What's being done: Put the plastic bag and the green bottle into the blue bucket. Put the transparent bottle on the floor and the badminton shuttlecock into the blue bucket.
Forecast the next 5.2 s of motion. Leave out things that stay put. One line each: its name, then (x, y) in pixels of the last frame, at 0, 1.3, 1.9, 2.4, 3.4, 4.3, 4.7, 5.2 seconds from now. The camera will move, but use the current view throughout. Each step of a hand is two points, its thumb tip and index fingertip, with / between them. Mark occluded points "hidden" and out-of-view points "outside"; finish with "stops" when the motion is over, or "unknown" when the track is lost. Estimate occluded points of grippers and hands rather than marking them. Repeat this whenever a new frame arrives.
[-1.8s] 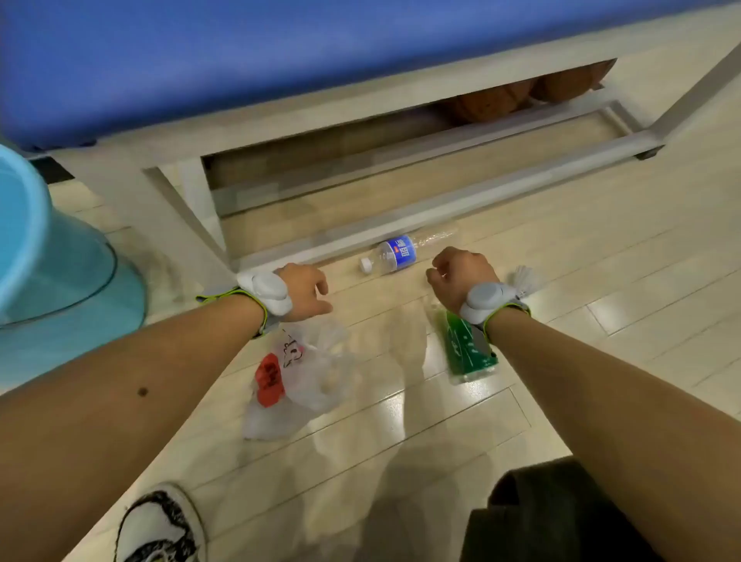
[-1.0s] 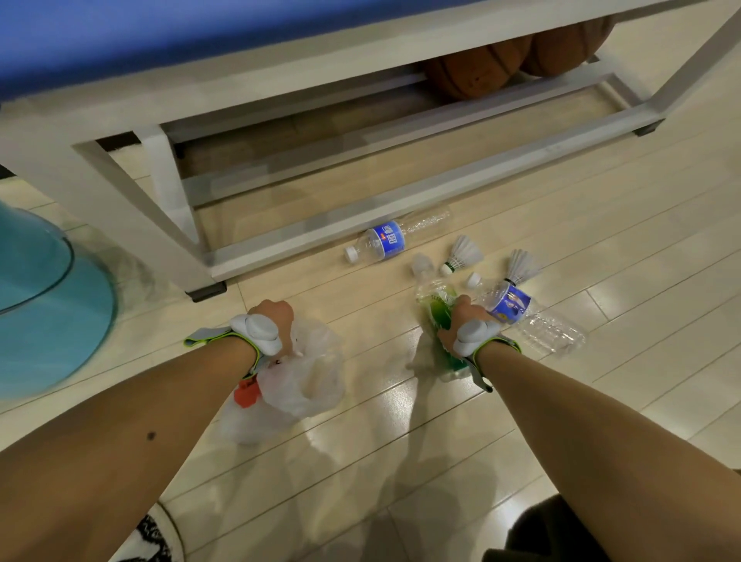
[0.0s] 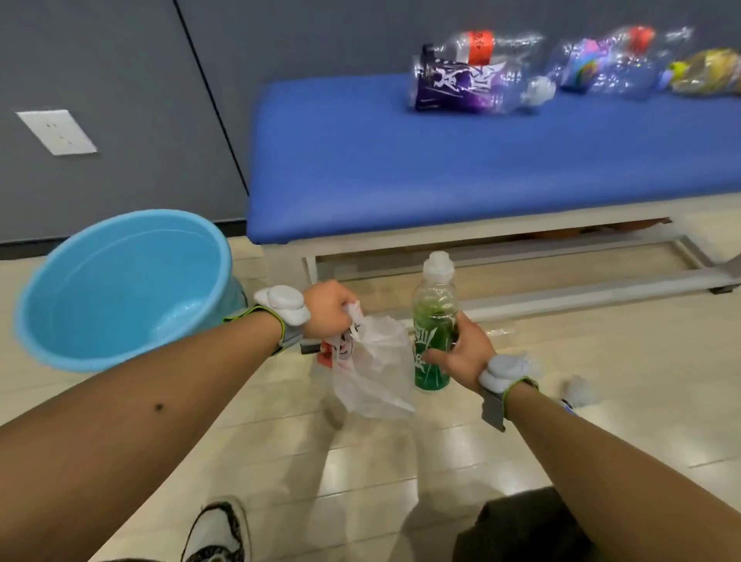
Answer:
white plastic bag with red print: (370, 364) (92, 273) (139, 311) (156, 330) stops
green-label bottle: (434, 326) (128, 228) (154, 274) (154, 300) stops
left hand: (345, 313)/(353, 323) outside (65, 283)/(77, 286) (81, 301)/(87, 299) (216, 287)/(224, 292) (422, 312)/(422, 319) (458, 319)/(459, 321) (466, 333)/(468, 326)
right hand: (423, 354)/(435, 321) (122, 266)/(142, 225) (150, 288)/(160, 243) (163, 280)/(165, 268) (255, 290)/(250, 288) (491, 320)/(485, 316) (544, 333)/(541, 328) (533, 348)/(542, 337)

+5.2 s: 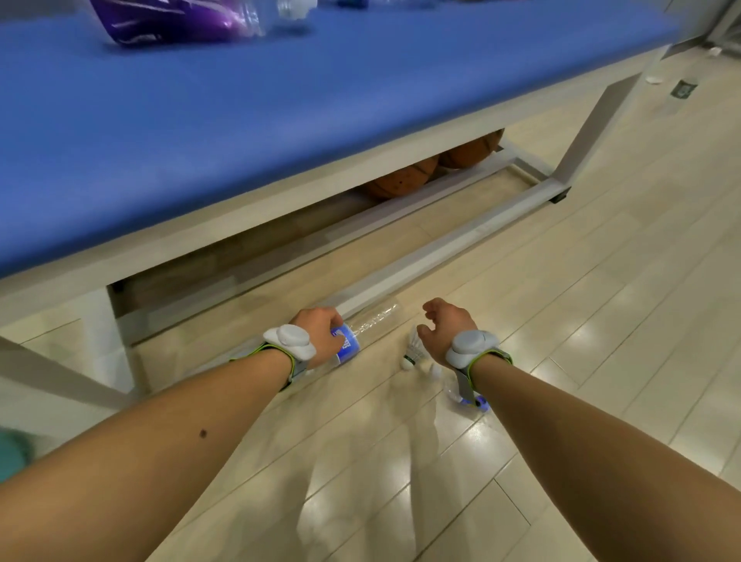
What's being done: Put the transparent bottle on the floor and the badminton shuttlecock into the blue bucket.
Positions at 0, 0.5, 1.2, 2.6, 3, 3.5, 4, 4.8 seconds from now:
clear bottle with blue text label: (354, 335) (360, 335) (351, 334) (22, 528) outside hidden outside outside
white shuttlecock: (415, 351) (415, 351) (406, 344) (181, 420) (39, 482) outside outside hidden
left hand: (340, 337)/(342, 325) (348, 355)/(341, 339) (349, 359)/(334, 343) outside/(14, 535) outside outside outside outside
right hand: (419, 323)/(425, 305) (426, 334)/(434, 318) (423, 332)/(419, 340) (156, 419)/(159, 421) outside outside outside outside

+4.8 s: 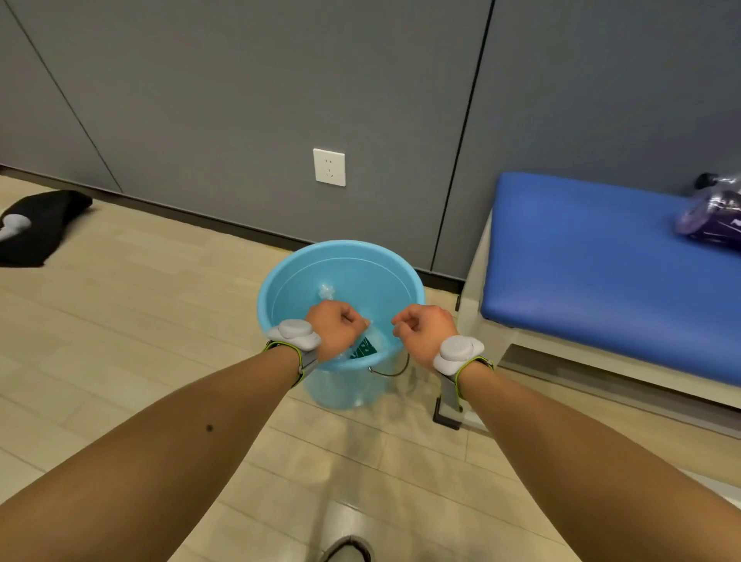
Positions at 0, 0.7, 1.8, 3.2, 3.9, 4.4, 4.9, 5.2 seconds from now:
clear bottle with blue text label: (338, 315) (341, 344) stops
clear bottle with blue portrait label: outside outside outside outside outside outside (608, 419) (476, 352)
white shuttlecock: outside outside outside outside outside outside (598, 443) (445, 379)
left hand: (367, 324)/(360, 332) (511, 394)/(503, 400) outside outside outside outside (597, 414)/(599, 417) (455, 349)/(453, 355)
right hand: (401, 327)/(393, 326) (543, 390)/(536, 392) outside outside outside outside (639, 461)/(655, 428) (482, 387)/(495, 352)

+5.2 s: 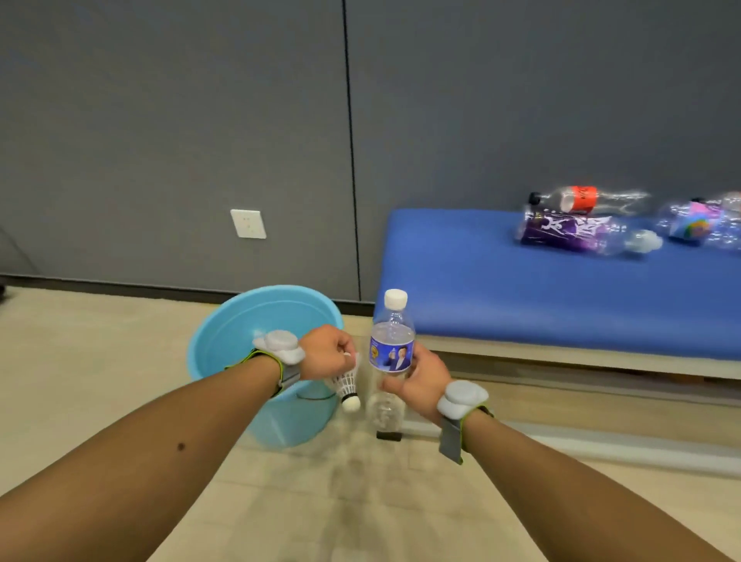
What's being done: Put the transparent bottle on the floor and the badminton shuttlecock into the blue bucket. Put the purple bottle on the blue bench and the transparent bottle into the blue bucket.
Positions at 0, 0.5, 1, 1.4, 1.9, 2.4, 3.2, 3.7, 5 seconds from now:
clear bottle with blue portrait label: (390, 363) (311, 322) (306, 334) (314, 360) stops
white shuttlecock: (345, 385) (259, 348) hidden hidden hidden hidden hidden hidden hidden
left hand: (353, 359)/(353, 364) (267, 323)/(263, 330) (250, 337)/(253, 339) (269, 330)/(272, 334) (269, 268)/(272, 275) outside outside outside outside
right hand: (376, 385)/(386, 355) (288, 342)/(303, 316) (283, 347)/(302, 325) (304, 332)/(307, 328) (308, 258)/(297, 268) outside outside outside outside

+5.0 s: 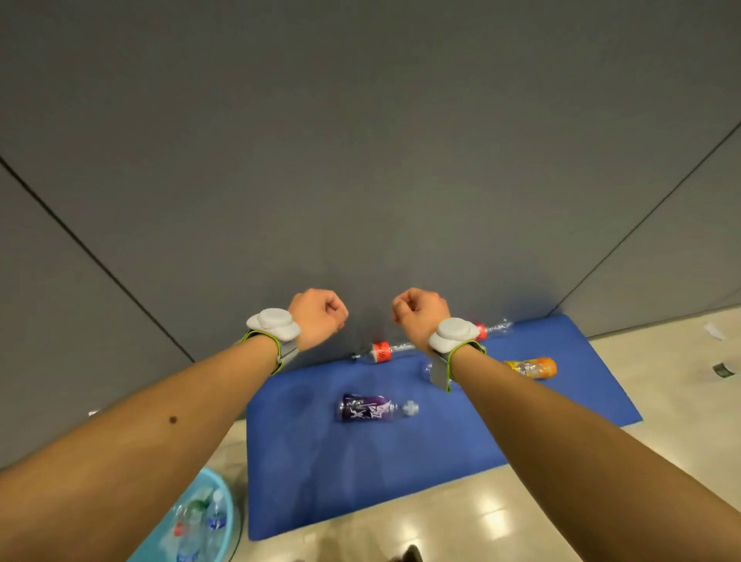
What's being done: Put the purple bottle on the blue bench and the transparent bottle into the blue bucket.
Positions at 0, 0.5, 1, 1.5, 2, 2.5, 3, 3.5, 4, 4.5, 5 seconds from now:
purple-label bottle: (374, 408) (374, 408) (374, 408) (381, 408) (357, 393) (289, 378) (211, 427) (135, 515) (128, 544) (149, 549) (155, 555)
clear cola bottle with red label: (386, 351) (386, 351) (386, 351) (385, 350) (382, 359) (338, 358) (263, 394) (192, 461) (177, 492) (197, 509) (186, 506)
left hand: (338, 315)/(344, 321) (347, 347)/(351, 349) (357, 374)/(358, 375) (366, 413)/(367, 394) (344, 409)/(345, 390) (305, 397)/(284, 382) (230, 444)/(207, 437) (158, 527)/(130, 528) (145, 551)/(121, 561) (154, 549)/outside (139, 527)/(128, 531)
right hand: (399, 306)/(392, 312) (393, 333)/(389, 337) (391, 355)/(389, 360) (388, 354)/(384, 345) (382, 367)/(385, 351) (326, 365)/(337, 351) (244, 409)/(254, 388) (161, 490)/(172, 461) (136, 528)/(151, 497) (161, 527)/(170, 493) (164, 490)/(171, 471)

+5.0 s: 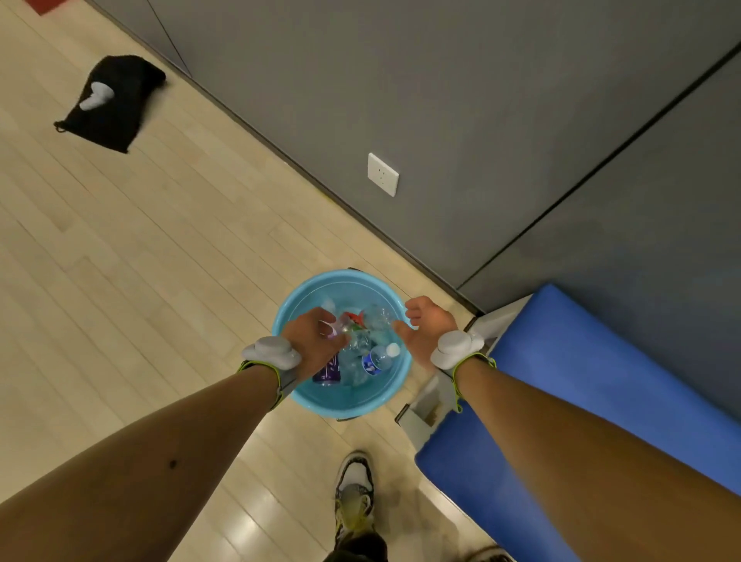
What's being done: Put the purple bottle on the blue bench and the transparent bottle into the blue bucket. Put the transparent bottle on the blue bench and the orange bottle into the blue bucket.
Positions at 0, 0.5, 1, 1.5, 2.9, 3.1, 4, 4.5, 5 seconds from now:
left hand: (349, 332)/(335, 321) (439, 251)/(424, 240) outside unknown
right hand: (394, 320)/(406, 303) (503, 252)/(504, 241) outside unknown

